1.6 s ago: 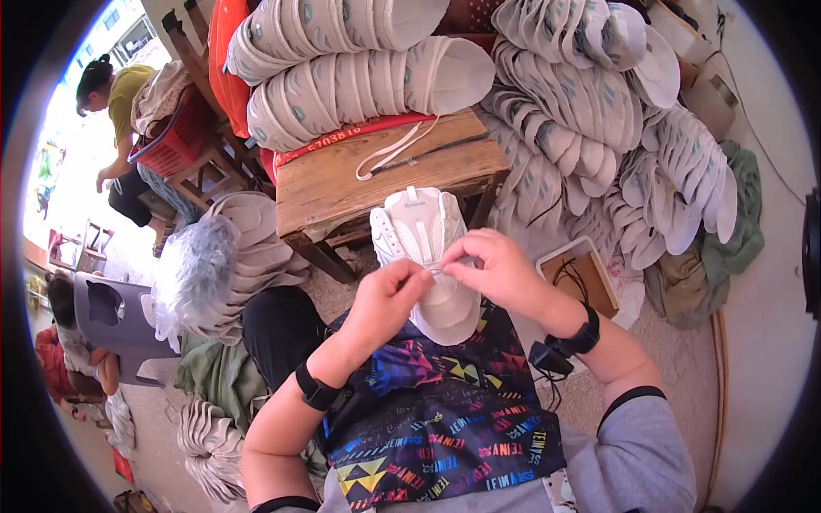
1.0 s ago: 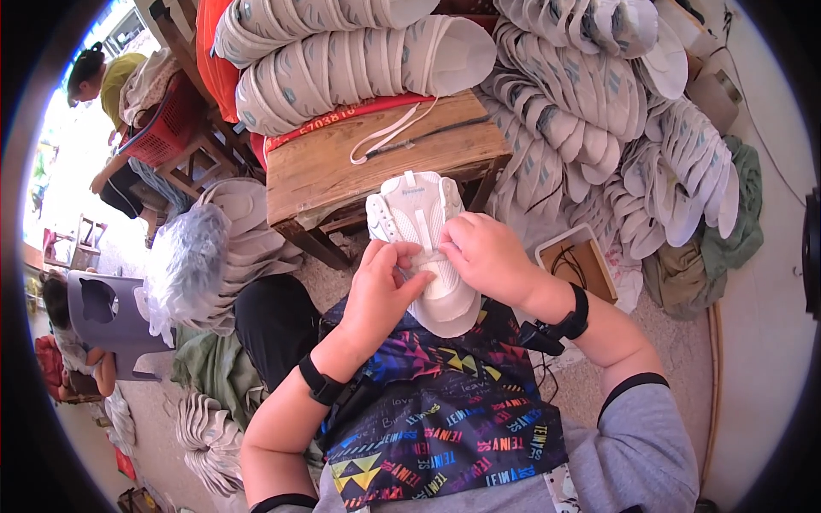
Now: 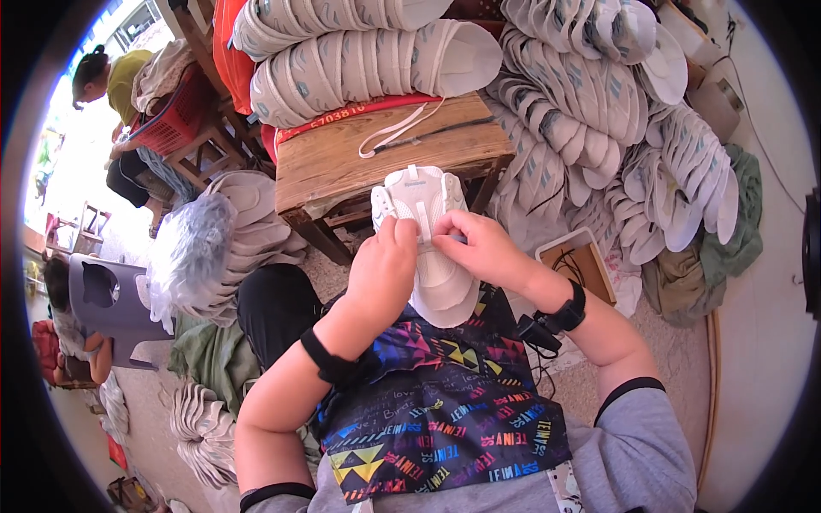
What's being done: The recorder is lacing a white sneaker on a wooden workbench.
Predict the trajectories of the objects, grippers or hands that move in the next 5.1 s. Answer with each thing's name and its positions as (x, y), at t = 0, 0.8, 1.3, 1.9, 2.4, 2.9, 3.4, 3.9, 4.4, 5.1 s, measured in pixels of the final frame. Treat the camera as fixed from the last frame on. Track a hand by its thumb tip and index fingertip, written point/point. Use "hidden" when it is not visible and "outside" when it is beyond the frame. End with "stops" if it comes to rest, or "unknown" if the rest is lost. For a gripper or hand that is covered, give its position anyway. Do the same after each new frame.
left hand: (410, 246)/(413, 234) (152, 381)/(152, 377) (364, 230)/(375, 229) (404, 249)/(403, 263) (411, 258)/(398, 250) (410, 265)/(407, 237) (405, 261)/(397, 239) stops
right hand: (437, 241)/(442, 238) (536, 289)/(538, 291) (612, 321)/(613, 321) (568, 267)/(563, 261) (467, 233)/(468, 235) (450, 239)/(454, 250) (453, 234)/(455, 252) (453, 231)/(451, 245) (447, 231)/(443, 248) (452, 244)/(458, 261)

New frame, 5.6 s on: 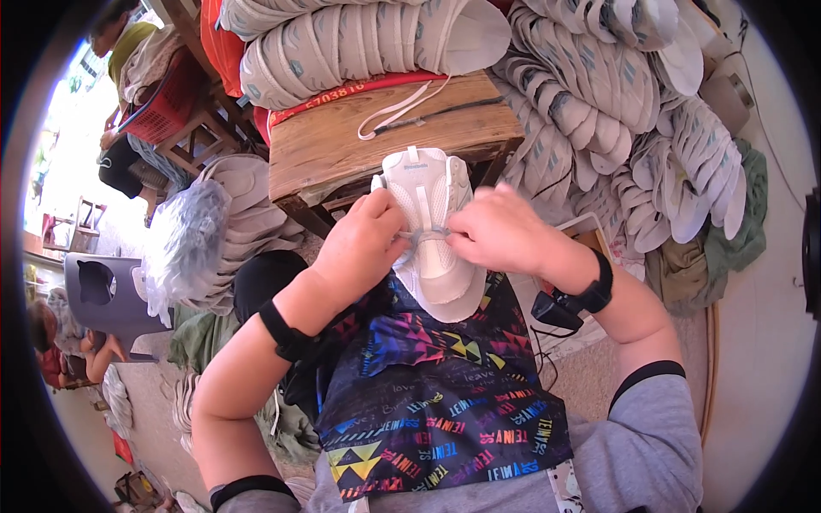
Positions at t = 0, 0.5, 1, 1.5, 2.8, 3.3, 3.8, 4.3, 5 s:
light blue shoelace: (428, 233) (419, 225) (430, 228) (457, 199) (430, 235) (430, 232) (408, 229) (408, 232) (425, 230)
left hand: (406, 247)/(401, 231) (407, 245)/(401, 232) (412, 238)/(404, 228) (446, 215)/(436, 209) (430, 235)/(449, 224) (438, 222)/(444, 218) (423, 180)/(426, 188) (397, 166)/(408, 159) (400, 170)/(419, 170)
right hand: (455, 240)/(466, 233) (421, 225)/(421, 219) (419, 217)/(425, 205) (454, 213)/(461, 197) (461, 246)/(465, 220) (456, 245)/(468, 225) (443, 223)/(454, 211) (435, 218)/(448, 208) (409, 163)/(398, 156)

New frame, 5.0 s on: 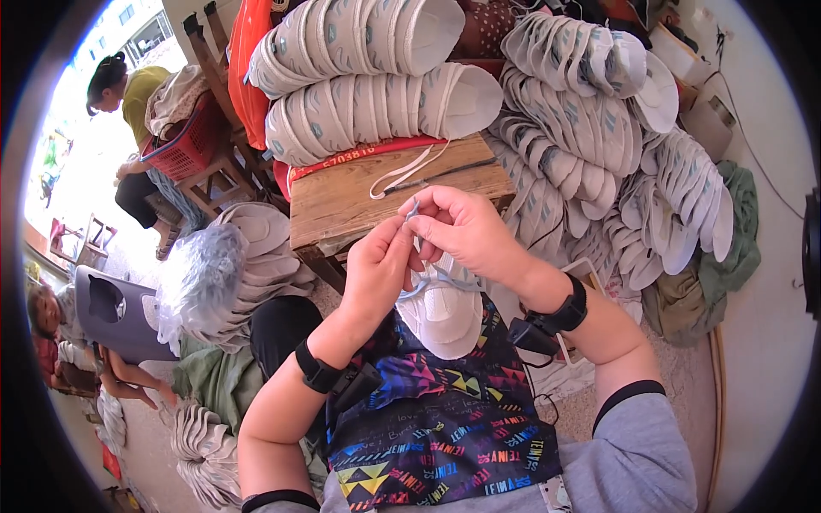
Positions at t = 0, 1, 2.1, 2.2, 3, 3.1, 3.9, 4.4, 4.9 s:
light blue shoelace: (430, 276) (467, 236) (421, 276) (422, 275) (400, 249) (402, 241) (410, 257) (417, 272) (421, 271)
left hand: (409, 226)/(424, 226) (463, 263)/(469, 293) (383, 304)/(370, 307) (380, 304)/(367, 306) (301, 135)/(307, 173) (322, 102)/(324, 135) (354, 161)/(356, 204) (411, 278)/(415, 297) (413, 284)/(401, 291)
right hand: (416, 220)/(407, 214) outside (468, 287)/(469, 278) (467, 286)/(468, 277) (453, 350)/(444, 333) (453, 353)/(446, 335) (454, 283)/(453, 267) (451, 286)/(456, 273) (450, 286)/(450, 273)

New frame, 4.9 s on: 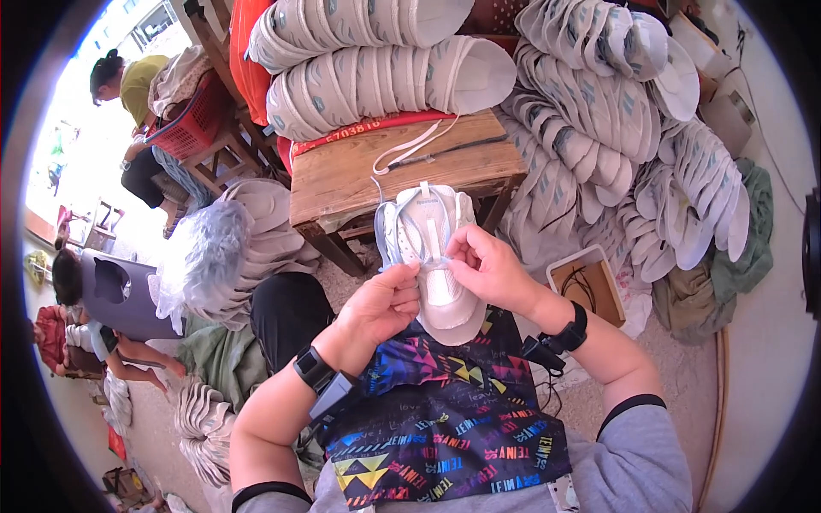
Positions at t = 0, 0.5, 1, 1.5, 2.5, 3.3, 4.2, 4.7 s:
light blue shoelace: (423, 250) (424, 251) (365, 190) (375, 195) (431, 253) (433, 258) stops
left hand: (414, 263)/(401, 271) (402, 257)/(404, 269) (221, 4)/(192, 32) outside (98, 298)/(96, 283) (393, 251)/(401, 259) (412, 266)/(395, 264) (401, 268)/(409, 247)
right hand: (453, 267)/(453, 253) (462, 261)/(463, 251) (449, 342)/(444, 323) (421, 256)/(423, 237) (721, 212)/(719, 205) (467, 248)/(468, 251) (461, 253)/(467, 247) (474, 254)/(452, 232)

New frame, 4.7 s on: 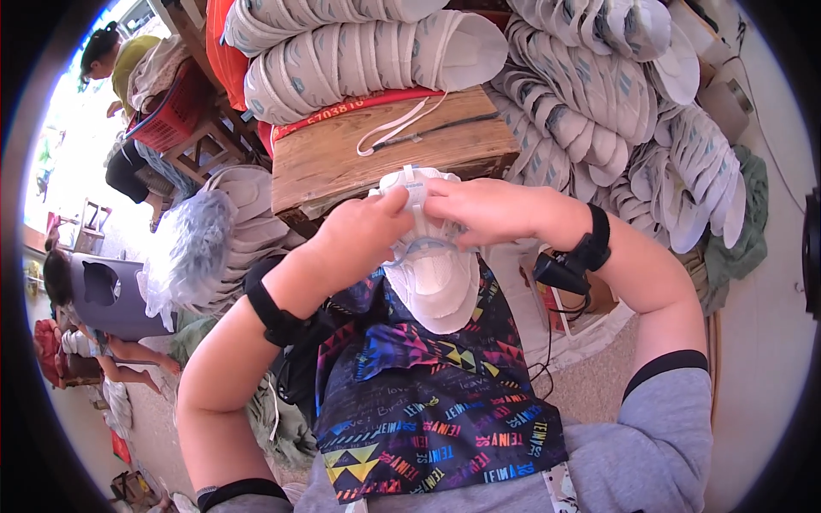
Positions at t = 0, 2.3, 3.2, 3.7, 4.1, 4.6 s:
light blue shoelace: (423, 244) (503, 234) (413, 225) (410, 228) stops
left hand: (388, 254)/(396, 232) (474, 241)/(453, 298) (410, 249)/(402, 253) (393, 246)/(388, 233) (404, 244)/(405, 242) (388, 235)/(388, 242)

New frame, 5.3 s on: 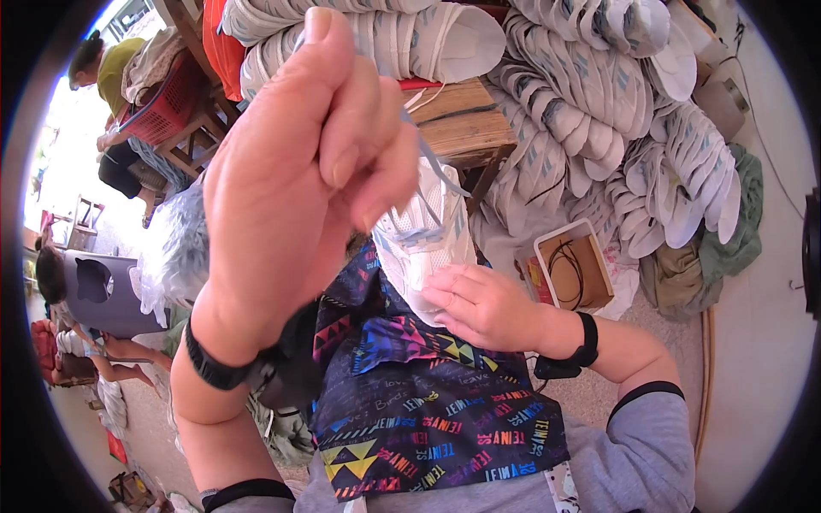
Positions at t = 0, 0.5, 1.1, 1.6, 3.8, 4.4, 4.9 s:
light blue shoelace: (421, 205) (370, 162) (410, 220) (421, 227) stops
left hand: (319, 30)/(327, 155) (238, 97)/(267, 87) (165, 221)/(168, 216) (98, 293)/(99, 293) (395, 226)/(388, 225) (377, 169)/(387, 180) (381, 189)/(388, 184)
right hand: (444, 316)/(435, 298) (395, 184)/(383, 191) (513, 162)/(507, 173) (692, 169)/(693, 170) (453, 214)/(458, 213) (448, 214)/(449, 211) (458, 218)/(450, 204)

